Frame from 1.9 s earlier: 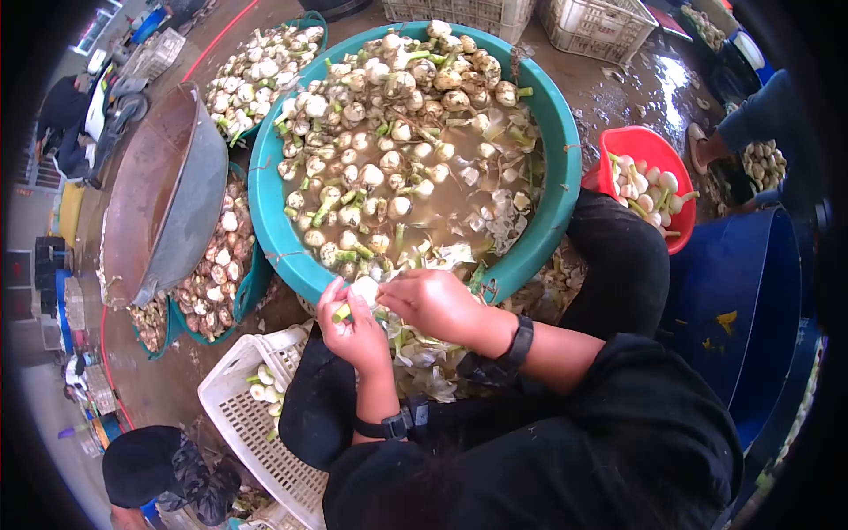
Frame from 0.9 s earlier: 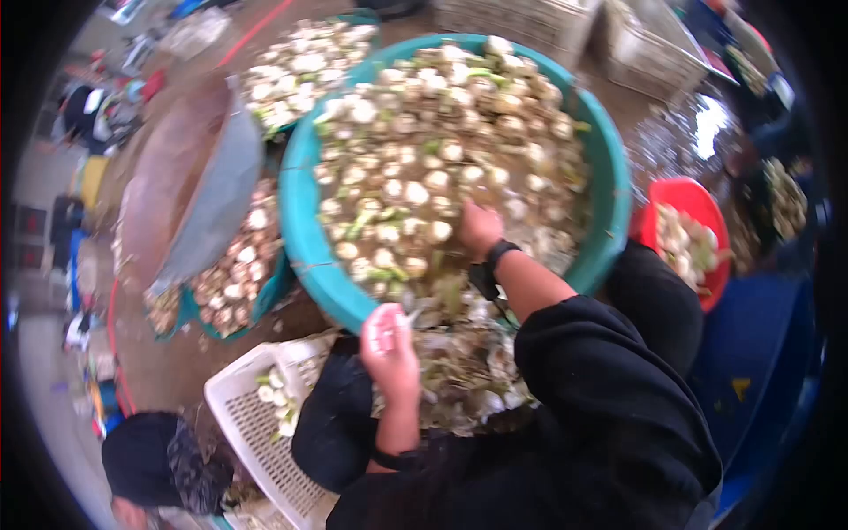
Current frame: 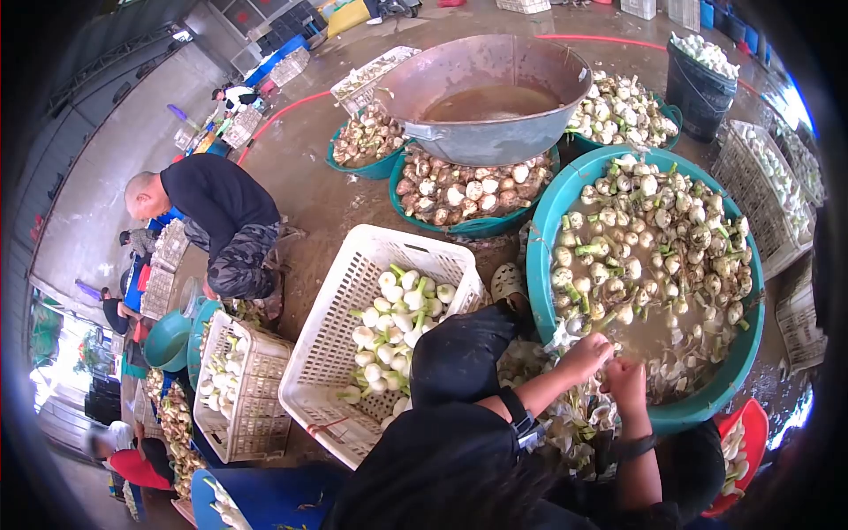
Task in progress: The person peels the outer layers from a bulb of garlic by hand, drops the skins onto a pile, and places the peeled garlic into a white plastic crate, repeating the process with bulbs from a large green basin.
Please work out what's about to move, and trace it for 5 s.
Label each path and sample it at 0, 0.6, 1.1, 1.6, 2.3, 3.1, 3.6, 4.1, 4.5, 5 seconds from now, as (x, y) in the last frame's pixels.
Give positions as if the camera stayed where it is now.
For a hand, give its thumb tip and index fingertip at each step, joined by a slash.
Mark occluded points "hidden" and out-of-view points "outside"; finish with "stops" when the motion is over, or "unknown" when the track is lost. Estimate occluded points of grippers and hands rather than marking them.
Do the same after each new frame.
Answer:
garlic bulb with green stem: (608, 358) (631, 351) (578, 317) (744, 401) hidden hidden hidden hidden hidden hidden
garlic bulb with green stem: hidden hidden hidden hidden (571, 342) (584, 353) (597, 354) (581, 324) (580, 332) (574, 317)
left hand: (611, 344)/(609, 344) (614, 344)/(623, 332) (571, 295)/(584, 306) (605, 320)/(602, 312) (604, 324)/(604, 336) (612, 359)/(623, 348) (622, 357)/(632, 347) (601, 317)/(600, 315) (612, 335)/(611, 331) (594, 313)/(593, 321)
right hand: (611, 362)/(608, 368) (635, 354)/(631, 350) (664, 374)/(665, 363) (711, 321)/(699, 305) (605, 359)/(607, 360) (628, 353)/(624, 354) (639, 356)/(635, 357) (642, 376)/(645, 384) (632, 355)/(632, 361) (635, 364)/(632, 375)

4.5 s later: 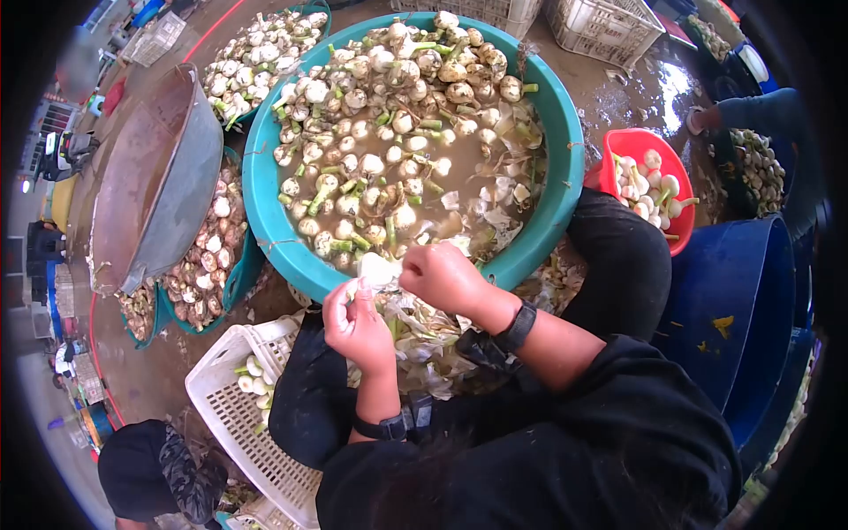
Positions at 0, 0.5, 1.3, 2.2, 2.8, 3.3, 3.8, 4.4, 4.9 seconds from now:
garlic bulb with green stem: (375, 272) (347, 277) (624, 153) hidden hidden hidden hidden hidden hidden
garlic bulb with green stem: hidden hidden (443, 165) (402, 285) (364, 275) (360, 285) (641, 151) hidden hidden
left hand: (365, 282)/(359, 280) (332, 282)/(340, 288) (372, 264)/(366, 256) (415, 286)/(412, 264) (353, 274)/(356, 274) (343, 276)/(348, 284) (382, 261)/(370, 250) (373, 268)/(385, 270) (390, 270)/(395, 256)
right hand: (407, 269)/(416, 271) (435, 256)/(446, 262) (450, 164)/(448, 173) (419, 263)/(421, 274) (491, 229)/(483, 225) (453, 247)/(454, 229) (438, 157)/(436, 148) (417, 306)/(421, 304) (420, 280)/(419, 275)

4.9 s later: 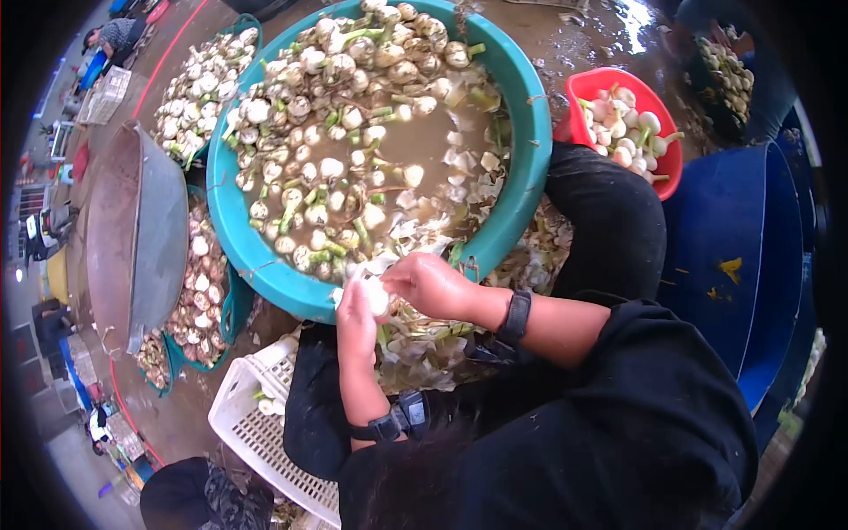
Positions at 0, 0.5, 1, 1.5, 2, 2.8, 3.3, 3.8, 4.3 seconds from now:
garlic bulb with green stem: (372, 295) (343, 285) (344, 286) (356, 280) (328, 295) hidden hidden hidden hidden
garlic bulb with green stem: (412, 175) (412, 175) (412, 175) (412, 175) (412, 175) (336, 314) (367, 302) (347, 286) (331, 286)
left hand: (357, 280)/(362, 262) (323, 291)/(328, 283) (354, 290)/(338, 289) (347, 289)/(336, 285) (289, 310)/(300, 312) (326, 281)/(343, 279) (359, 281)/(367, 264) (352, 288)/(343, 277) (345, 294)/(332, 301)
right hand: (389, 284)/(389, 277) (401, 295)/(395, 296) (367, 276)/(349, 264) (384, 269)/(377, 262) (357, 293)/(349, 258) (379, 295)/(368, 281) (388, 276)/(395, 283) (393, 280)/(383, 281) (374, 271)/(389, 266)

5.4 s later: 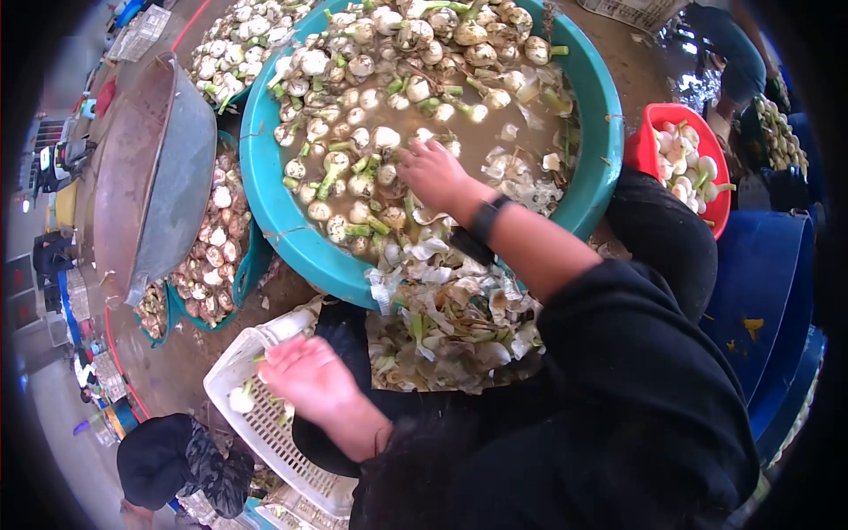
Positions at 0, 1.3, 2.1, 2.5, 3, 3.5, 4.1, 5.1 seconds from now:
large garlic bulb with green stem: hidden (443, 287) (417, 274) (378, 285) (371, 291) (362, 297) hidden hidden
garlic bulb with green stem: hidden (517, 196) (517, 196) (517, 196) (517, 196) (517, 196) (474, 163) (466, 308)
left hand: (255, 367)/(273, 353) (454, 293)/(439, 259) (418, 290)/(413, 288) (356, 293)/(350, 297) (346, 299)/(353, 317) (341, 309)/(345, 334) (335, 285)/(342, 273) (450, 292)/(435, 254)
right hand: (420, 182)/(421, 173) (451, 255)/(454, 265) (448, 278)/(457, 275) (478, 254)/(496, 258) (469, 253)/(481, 255) (455, 231)/(457, 250) (462, 173)/(461, 166) (453, 252)/(454, 265)

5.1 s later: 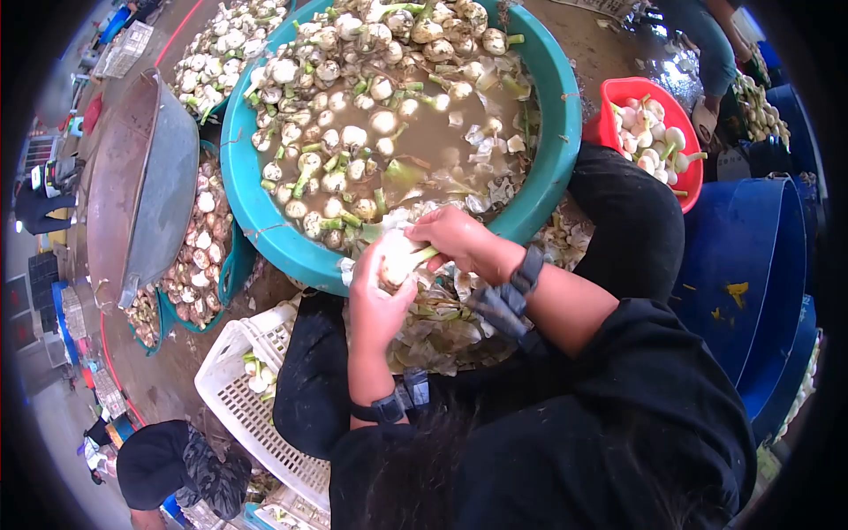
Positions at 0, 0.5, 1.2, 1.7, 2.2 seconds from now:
garlic bulb with green stem: (398, 262) (317, 281) hidden hidden hidden
garlic bulb with green stem: hidden hidden (442, 107) (374, 264) (397, 255)
left hand: (406, 266)/(389, 232) (291, 273)/(314, 262) (327, 246)/(324, 239) (363, 245)/(381, 247) (397, 261)/(394, 232)
right hand: (408, 230)/(411, 243) (483, 171)/(449, 164) (449, 138)/(448, 126) (401, 266)/(406, 264) (403, 235)/(407, 246)

